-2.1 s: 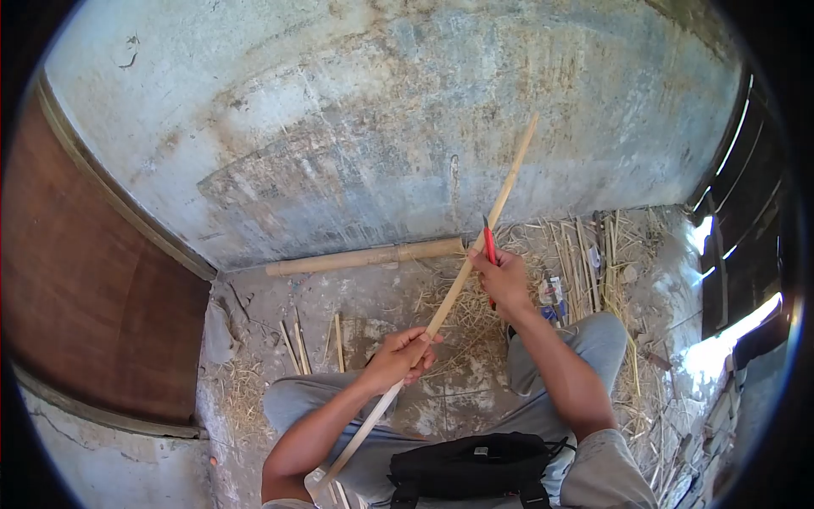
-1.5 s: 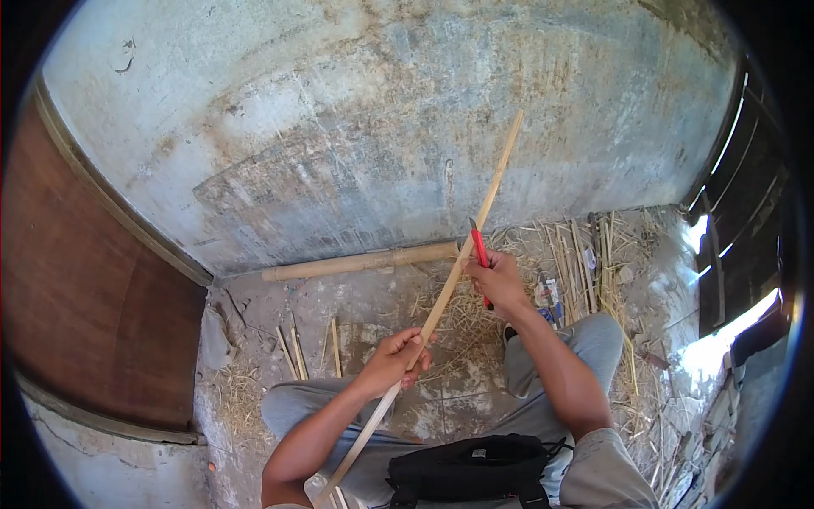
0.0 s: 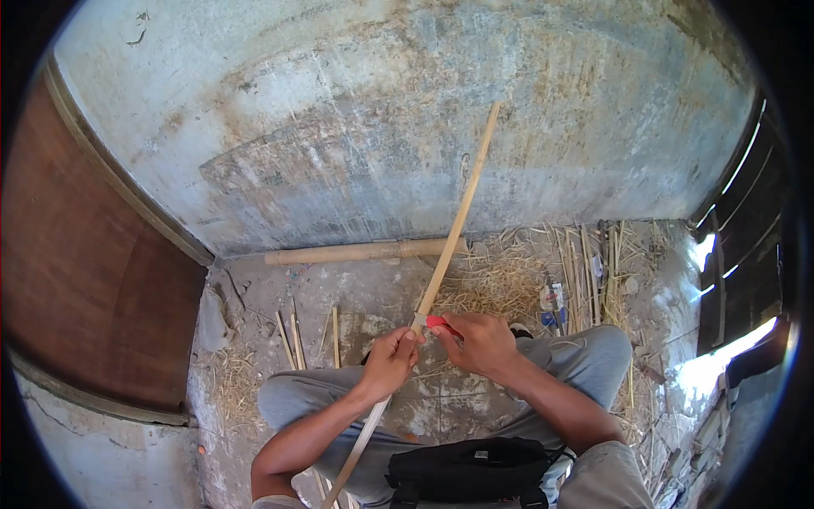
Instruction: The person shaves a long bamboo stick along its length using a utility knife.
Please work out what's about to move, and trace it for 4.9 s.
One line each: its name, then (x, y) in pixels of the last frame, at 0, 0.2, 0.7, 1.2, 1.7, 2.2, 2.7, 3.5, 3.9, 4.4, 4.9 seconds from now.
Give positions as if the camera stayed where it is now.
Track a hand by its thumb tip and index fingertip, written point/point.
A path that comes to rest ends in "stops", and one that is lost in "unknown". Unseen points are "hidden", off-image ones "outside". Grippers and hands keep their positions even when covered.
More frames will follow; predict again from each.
red utility knife: (439, 323) (438, 324) (439, 320) (460, 288) (460, 293) (443, 308) (430, 331) (445, 291) (458, 271) (479, 259) (435, 322)
left hand: (412, 333)/(423, 344) (413, 333)/(421, 344) (412, 334)/(419, 345) (416, 343)/(422, 352) (409, 347)/(419, 360) (410, 355)/(418, 362) (404, 348)/(413, 357) (402, 356)/(407, 365) (402, 358)/(407, 367) (403, 354)/(411, 369) (406, 346)/(414, 354)
right hand: (438, 334)/(447, 319) (437, 334)/(446, 319) (437, 331)/(449, 317) (461, 292)/(469, 290) (462, 297)/(467, 290) (442, 317)/(449, 305) (431, 342)/(439, 328) (444, 298)/(453, 291) (457, 278)/(464, 269) (479, 263)/(483, 259) (435, 331)/(441, 324)

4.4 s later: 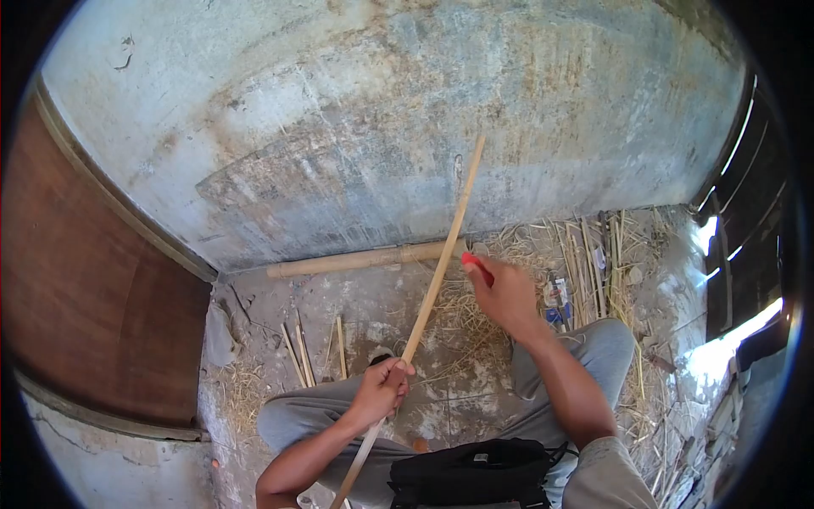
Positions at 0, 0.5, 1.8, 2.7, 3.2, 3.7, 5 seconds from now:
red utility knife: (473, 262) (432, 328) (453, 288) (438, 303) (462, 278) (443, 313) (443, 296)
left hand: (403, 362)/(412, 376) (405, 354)/(414, 361) (406, 363)/(414, 374) (399, 361)/(406, 371) (406, 368)/(412, 377) (406, 359)/(413, 372) (393, 393)/(401, 402)
right hand: (473, 267)/(477, 262) (432, 337)/(438, 330) (454, 292)/(458, 288) (437, 310)/(444, 301) (463, 283)/(468, 281) (444, 322)/(453, 316) (442, 305)/(450, 294)

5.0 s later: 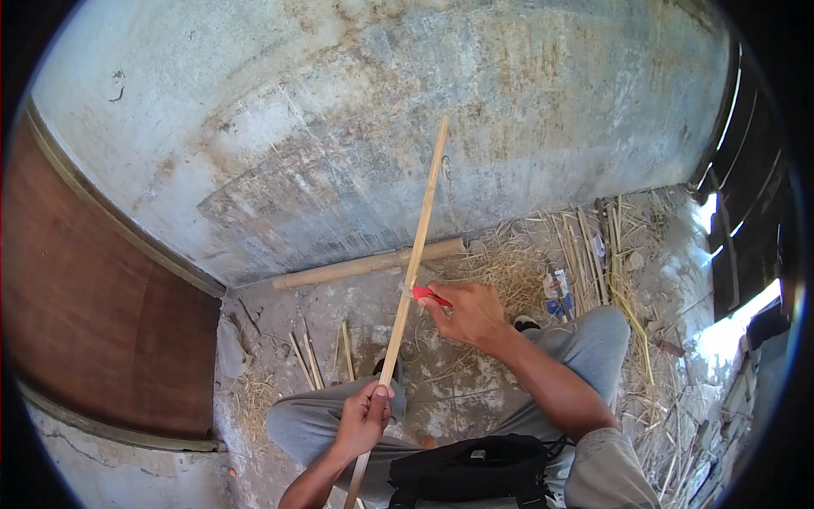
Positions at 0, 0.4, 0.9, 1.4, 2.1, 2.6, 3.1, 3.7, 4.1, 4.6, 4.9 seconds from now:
long flat bamboo stick: (399, 323) (400, 327) (399, 350) (401, 352) (365, 347) (373, 348) (372, 362) (360, 371) (365, 358) (361, 366) (356, 368)
red utility knife: (426, 294) (428, 290) (436, 281) (449, 266) (472, 263) (466, 268) (451, 275) (452, 275) (458, 270) (454, 273) (464, 264)
left hand: (384, 389)/(393, 398) (382, 398)/(391, 407) (377, 420)/(385, 429) (371, 434)/(379, 443) (328, 431)/(331, 435) (317, 415)/(313, 417) (321, 430)/(317, 430) (310, 428)/(307, 429) (310, 424)/(307, 426) (311, 426)/(308, 428) (304, 427)/(302, 428)
right hand: (426, 302)/(434, 292) (428, 299)/(436, 288) (435, 289)/(442, 281) (448, 274)/(458, 271) (457, 271)/(470, 268) (468, 270)/(463, 257) (461, 283)/(455, 268) (454, 281)/(454, 273) (448, 278)/(456, 263) (458, 277)/(455, 266) (454, 274)/(455, 268)

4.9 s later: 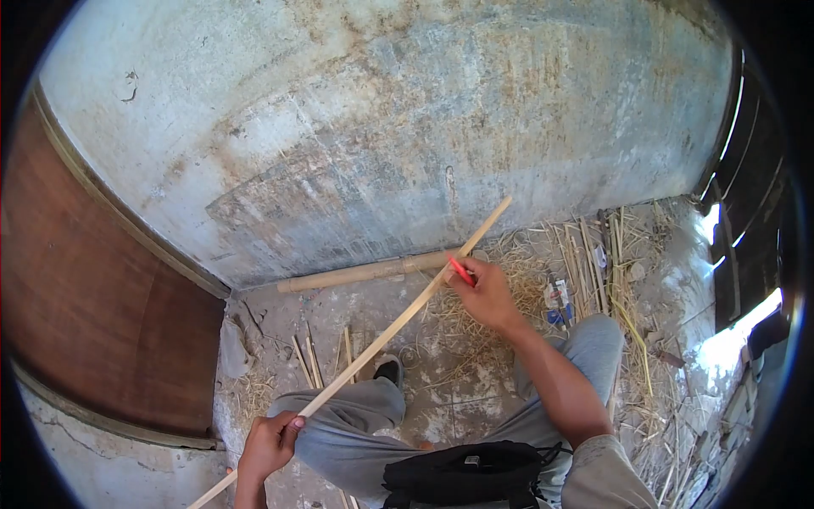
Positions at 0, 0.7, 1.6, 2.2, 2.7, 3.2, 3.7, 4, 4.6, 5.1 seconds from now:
long flat bamboo stick: (355, 368) (297, 314) (480, 171) (500, 234) (498, 241) (487, 248) (472, 261) (464, 260) (460, 282) (458, 290)
red utility knife: (462, 271) (442, 288) (481, 261) (513, 246) (493, 259) (477, 275) (458, 298) (449, 308) (441, 322) (443, 329)
left hand: (302, 423)/(300, 424) (264, 325)/(263, 319) (439, 312)/(426, 282) (413, 303)/(410, 292) (382, 313)/(381, 312) (361, 343)/(363, 345) (308, 332)/(303, 313) (425, 333)/(434, 337) (413, 358)/(428, 355) (414, 359)/(425, 368)
right hand: (451, 280)/(453, 275) (421, 298)/(430, 275) (451, 255)/(452, 254) (486, 233)/(480, 247) (460, 254)/(461, 277) (444, 272)/(448, 290) (428, 296)/(433, 313) (421, 310)/(428, 320) (438, 330)/(443, 324) (438, 336)/(446, 333)

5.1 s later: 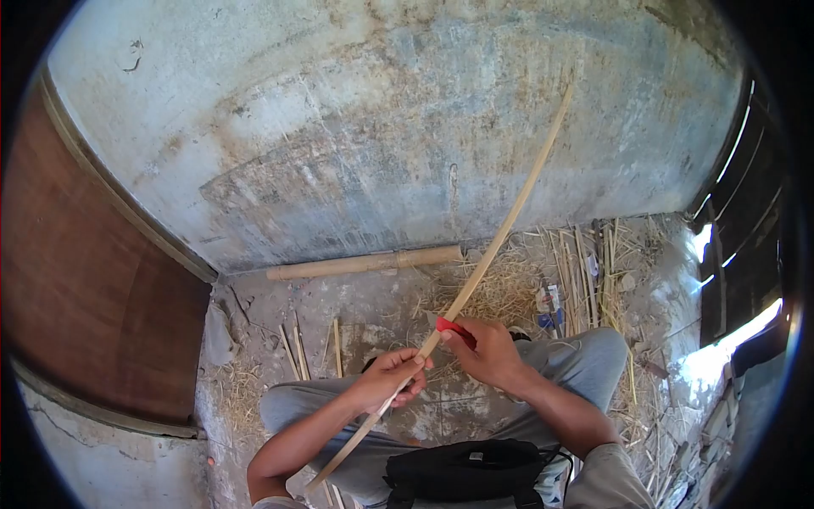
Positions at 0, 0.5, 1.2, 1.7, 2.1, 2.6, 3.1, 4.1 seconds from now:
long flat bamboo stick: (467, 290) (463, 322) (461, 328) (443, 381) (433, 348) (444, 327) (449, 330) (467, 364)
red utility knife: (452, 328) (447, 385) (465, 367) (530, 306) (498, 291) (479, 299) (440, 391) (521, 333)
left hand: (420, 357)/(430, 367) (424, 386)/(430, 394) (420, 393)/(426, 406) (378, 448)/(384, 461) (376, 438)/(379, 444) (399, 400)/(398, 420) (411, 405)/(421, 411) (412, 431)/(420, 440)
right hand: (446, 336)/(453, 332) (446, 394)/(451, 386) (459, 373)/(468, 366) (526, 304)/(529, 319) (469, 295)/(469, 288) (453, 306)/(454, 294) (445, 401)/(445, 388) (520, 337)/(521, 331)

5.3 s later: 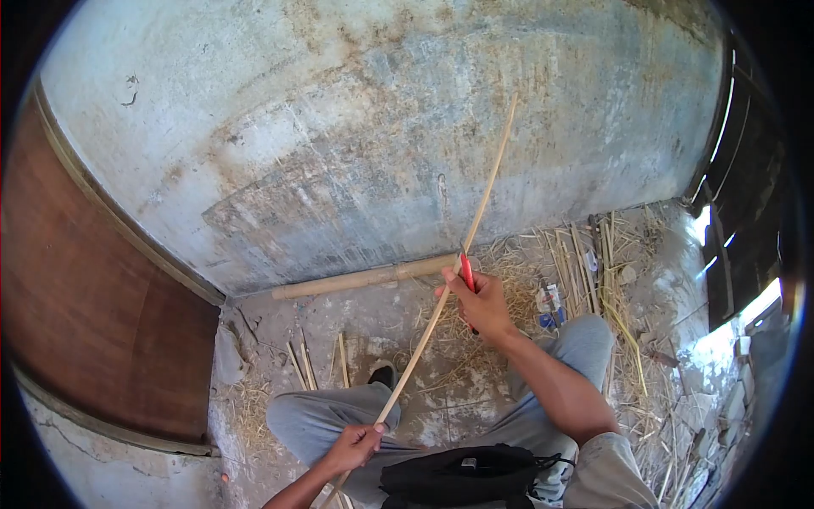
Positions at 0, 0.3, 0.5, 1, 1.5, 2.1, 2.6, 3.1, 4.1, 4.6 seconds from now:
long flat bamboo stick: (430, 328) (433, 326) (432, 325) (428, 321) (416, 340) (400, 387) (404, 373) (417, 358) (401, 348) (399, 347)
red utility knife: (468, 275) (476, 270) (474, 269) (468, 271) (486, 262) (450, 294) (456, 284) (460, 280) (417, 320) (410, 321)
left hand: (379, 425)/(376, 446) (379, 416)/(390, 428) (381, 418)/(388, 417) (417, 356)/(407, 334) (396, 391)/(397, 384) (388, 442)/(384, 429) (388, 431)/(388, 416) (430, 372)/(420, 349) (419, 344)/(412, 361) (413, 344)/(405, 355)
right hand: (450, 275)/(445, 293) (447, 274)/(452, 284) (447, 273)/(451, 284) (444, 275)/(447, 286) (469, 253)/(461, 262) (427, 294)/(425, 302) (435, 284)/(429, 282) (440, 280)/(438, 288) (418, 326)/(426, 318) (411, 330)/(422, 323)

